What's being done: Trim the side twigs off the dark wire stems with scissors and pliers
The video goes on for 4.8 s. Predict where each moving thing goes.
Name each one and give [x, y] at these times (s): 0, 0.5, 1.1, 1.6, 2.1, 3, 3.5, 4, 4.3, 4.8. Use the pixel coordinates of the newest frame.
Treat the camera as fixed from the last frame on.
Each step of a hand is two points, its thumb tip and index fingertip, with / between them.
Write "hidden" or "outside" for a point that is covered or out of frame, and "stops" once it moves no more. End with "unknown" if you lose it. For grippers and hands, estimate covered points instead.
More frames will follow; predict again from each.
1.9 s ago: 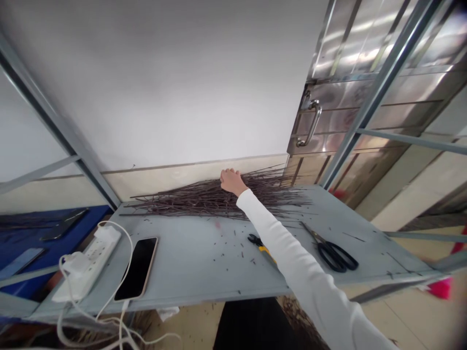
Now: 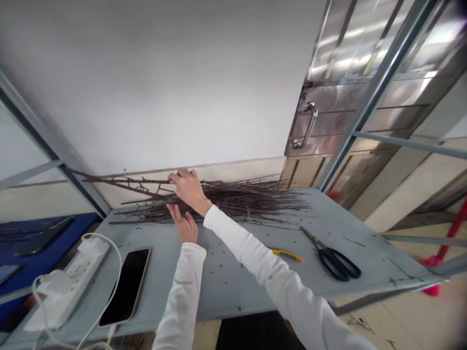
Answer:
bunch of dark branched wire stems: [182, 186] [178, 127] [197, 92] [268, 2] [289, 111] [304, 183] [324, 198] [288, 174] [249, 162] [205, 175]
left hand: [189, 212]/[175, 203] [205, 215]/[206, 202] [211, 229]/[218, 213] [236, 214]/[240, 198] [254, 226]/[258, 218] [246, 261]/[240, 279] [244, 271]/[247, 285] [253, 282]/[255, 287] [240, 255]/[243, 270] [229, 251]/[232, 259]
right hand: [174, 180]/[170, 181] [190, 119]/[183, 123] [215, 55]/[200, 68] unknown

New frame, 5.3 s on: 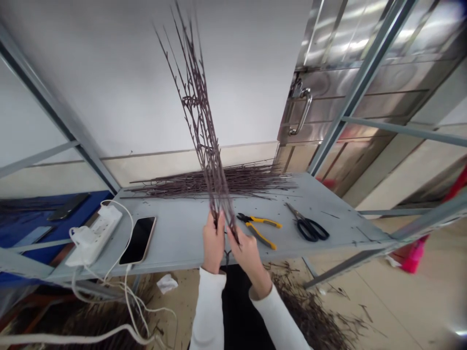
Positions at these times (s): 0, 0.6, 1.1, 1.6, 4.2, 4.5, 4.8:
bunch of dark branched wire stems: [207, 151] [220, 156] [214, 158] [222, 155] hidden [220, 183] [180, 194]
left hand: [222, 213]/[224, 215] [230, 217]/[231, 222] [227, 222]/[231, 223] [221, 220]/[227, 226] [212, 173]/[206, 167] [222, 217]/[240, 208] [223, 222]/[230, 218]
right hand: [229, 230]/[225, 234] [233, 219]/[231, 223] [231, 222]/[230, 229] [235, 234]/[235, 247] unknown

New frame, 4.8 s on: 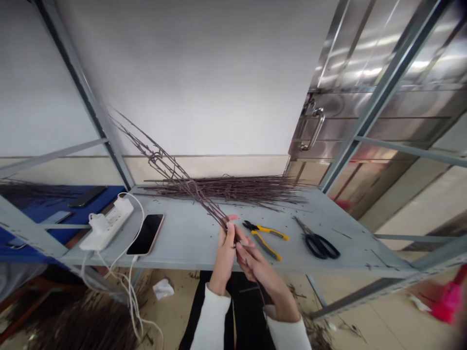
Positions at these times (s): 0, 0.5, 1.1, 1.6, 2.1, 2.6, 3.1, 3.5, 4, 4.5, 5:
bunch of dark branched wire stems: [193, 191] [199, 181] [245, 166] [231, 169] [220, 170] [234, 174] [225, 173] [243, 176] [233, 182] [227, 179] [223, 175]
left hand: [231, 221]/[238, 219] [226, 212]/[242, 212] [229, 217]/[233, 216] [223, 212]/[225, 209] [218, 209]/[218, 208] [223, 208]/[223, 207] [215, 214]/[218, 212] [224, 216]/[227, 212] unknown
right hand: [236, 244]/[241, 260] [247, 253]/[246, 237] [243, 242]/[236, 238] [230, 230]/[229, 242] [226, 241]/[229, 252] [241, 278]/[236, 289] [303, 290]/[309, 289] [224, 233]/[224, 236] [226, 233]/[218, 234] [216, 232]/[224, 246] [213, 230]/[218, 245]

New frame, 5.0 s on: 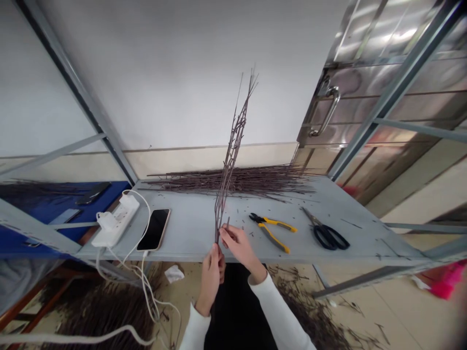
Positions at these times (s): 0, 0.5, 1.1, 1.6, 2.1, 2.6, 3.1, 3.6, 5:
bunch of dark branched wire stems: [228, 170] [223, 166] [234, 172] [241, 169] [255, 174] [246, 173] [244, 171] [245, 173] [251, 171]
left hand: [218, 242]/[218, 263] [215, 245]/[220, 245] [220, 253]/[225, 250] [223, 256]/[229, 254] [229, 254]/[229, 273] [225, 249]/[224, 272] [226, 249]/[225, 272] [227, 247]/[228, 270] unknown
right hand: [220, 228]/[226, 242] [216, 234]/[218, 244] [226, 241]/[225, 254] [229, 247]/[229, 261] [240, 239]/[238, 247] [233, 246]/[227, 243] [231, 244]/[231, 250] [232, 243]/[233, 250] [234, 237]/[241, 261]

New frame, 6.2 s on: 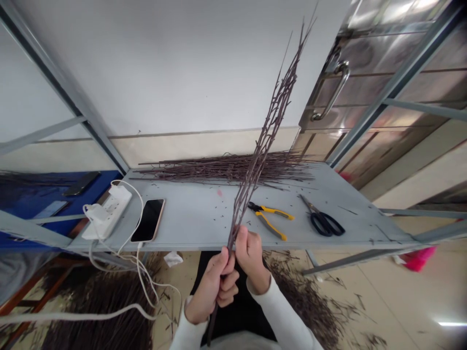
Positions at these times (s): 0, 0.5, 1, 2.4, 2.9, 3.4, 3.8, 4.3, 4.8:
bunch of dark branched wire stems: [258, 163] [261, 171] [256, 155] [235, 207] [232, 206] [240, 207] [235, 208] [242, 208] [238, 222]
left hand: [229, 246]/[223, 273] [234, 247]/[229, 274] [210, 253]/[205, 278] [226, 237]/[226, 240] [220, 232]/[226, 241] [223, 237]/[231, 246] [220, 233]/[228, 238] [228, 239]/[229, 227] [234, 239]/[227, 227]
right hand: [239, 228]/[243, 249] [241, 219]/[239, 226] [303, 215]/[300, 229] unknown

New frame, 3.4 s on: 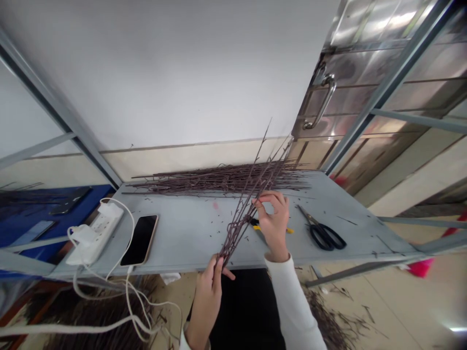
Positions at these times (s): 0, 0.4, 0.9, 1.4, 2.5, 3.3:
bunch of dark branched wire stems: [237, 226] [231, 226] [239, 227] [236, 242] [233, 230] [230, 228]
left hand: [219, 260]/[229, 269] [216, 256]/[226, 260] [225, 263]/[226, 248] [231, 262]/[224, 247] [225, 257]/[228, 258] [224, 252]/[229, 254]
right hand: [256, 199]/[257, 206] [250, 204]/[250, 205] [255, 218]/[254, 207] [239, 230]/[238, 235] [239, 216]/[238, 219] [240, 219]/[235, 214]

